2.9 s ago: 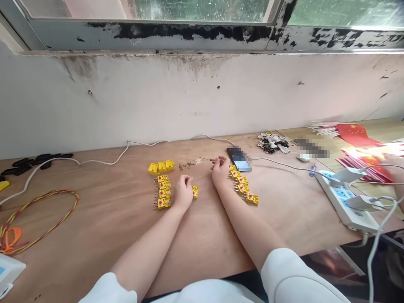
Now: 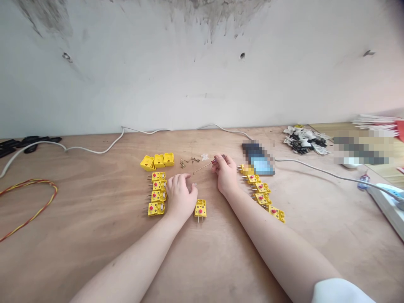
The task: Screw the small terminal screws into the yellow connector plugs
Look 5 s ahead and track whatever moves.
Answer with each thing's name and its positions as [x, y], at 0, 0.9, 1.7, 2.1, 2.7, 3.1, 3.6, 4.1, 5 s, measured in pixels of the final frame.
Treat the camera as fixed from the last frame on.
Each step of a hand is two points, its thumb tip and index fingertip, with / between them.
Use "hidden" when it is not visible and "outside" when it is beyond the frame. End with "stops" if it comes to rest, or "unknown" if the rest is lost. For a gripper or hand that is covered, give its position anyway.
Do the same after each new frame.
left hand: [192, 185]/[191, 178] [194, 180]/[196, 185] stops

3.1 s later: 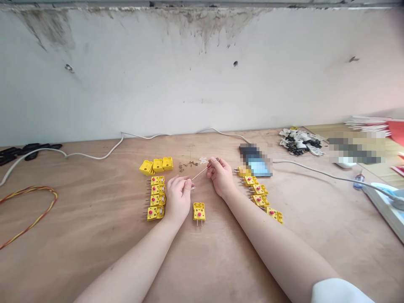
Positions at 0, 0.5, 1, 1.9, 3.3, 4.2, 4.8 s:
small thin screwdriver: [204, 170] [202, 170] [203, 171] [205, 172] [205, 167] [213, 171] [211, 181]
left hand: [189, 181]/[194, 187] [190, 182]/[194, 187] [192, 184]/[193, 187] [193, 185]/[194, 189] [199, 188]/[197, 186] [201, 198]/[202, 200] [205, 207]/[207, 207]
right hand: [212, 159]/[211, 163] [211, 159]/[209, 164] [211, 159]/[210, 163] [211, 160]/[210, 164] [207, 164]/[213, 149] [213, 165]/[217, 153] [208, 182]/[211, 164]

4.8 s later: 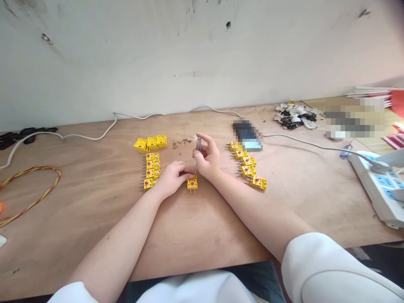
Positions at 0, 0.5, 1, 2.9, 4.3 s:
small thin screwdriver: [198, 151] [195, 153] [191, 157] [193, 163] [193, 159]
left hand: [193, 176]/[195, 176] [192, 175]/[196, 175] [192, 175]/[195, 175] [195, 186]/[195, 177] [194, 187]/[199, 181]
right hand: [194, 152]/[197, 135] [194, 157]/[193, 139] [190, 161]/[188, 145] [192, 152]/[190, 149] [197, 150]/[193, 144]

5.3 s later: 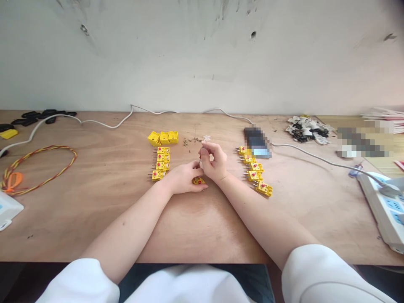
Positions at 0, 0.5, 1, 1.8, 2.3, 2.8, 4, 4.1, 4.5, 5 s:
small thin screwdriver: [201, 157] [200, 157] [199, 156] [202, 150] [202, 150] [201, 153] [201, 147] [201, 146] [202, 149] [201, 151]
yellow connector plug: [198, 180] [201, 181] [201, 180] [201, 169] [201, 168] [200, 169] stops
left hand: [205, 187]/[208, 179] [208, 194]/[204, 183] [207, 190]/[207, 178] [195, 167]/[198, 163] [195, 166]/[200, 157] [197, 165]/[198, 157] [198, 164]/[196, 162] [197, 166]/[197, 163] [190, 167]/[190, 161] [204, 177]/[197, 166]
right hand: [204, 151]/[202, 144] [202, 153]/[198, 147] [200, 153]/[199, 142] [205, 147]/[203, 134] [205, 148]/[201, 134] [205, 148]/[203, 134] [202, 150]/[200, 135] [203, 150]/[201, 134] [202, 149]/[201, 134] [199, 151]/[197, 138]

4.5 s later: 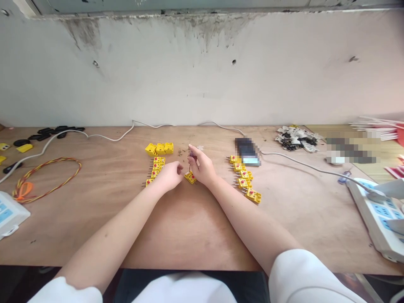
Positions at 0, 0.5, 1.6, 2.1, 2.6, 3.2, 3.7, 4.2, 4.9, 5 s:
left hand: [183, 176]/[184, 171] [195, 185]/[189, 174] [197, 184]/[191, 179] [197, 185]/[191, 179] [192, 184]/[190, 175] stops

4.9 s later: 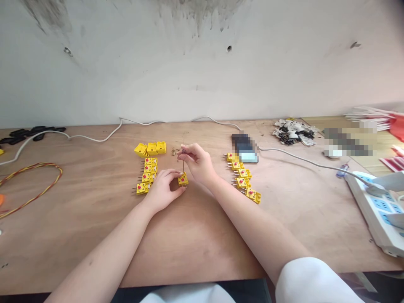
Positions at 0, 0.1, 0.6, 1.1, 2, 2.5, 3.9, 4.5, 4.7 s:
small thin screwdriver: [183, 162] [184, 162] [183, 162] [181, 162] [181, 164] [182, 163] [181, 166] [193, 161] [199, 157]
right hand: [182, 155]/[181, 150] [180, 155]/[182, 153] [180, 154]/[182, 154] [181, 157]/[180, 148] [179, 161]/[180, 152] [182, 156]/[182, 152] [181, 157]/[177, 153] [198, 148]/[199, 145] [208, 144]/[208, 144]

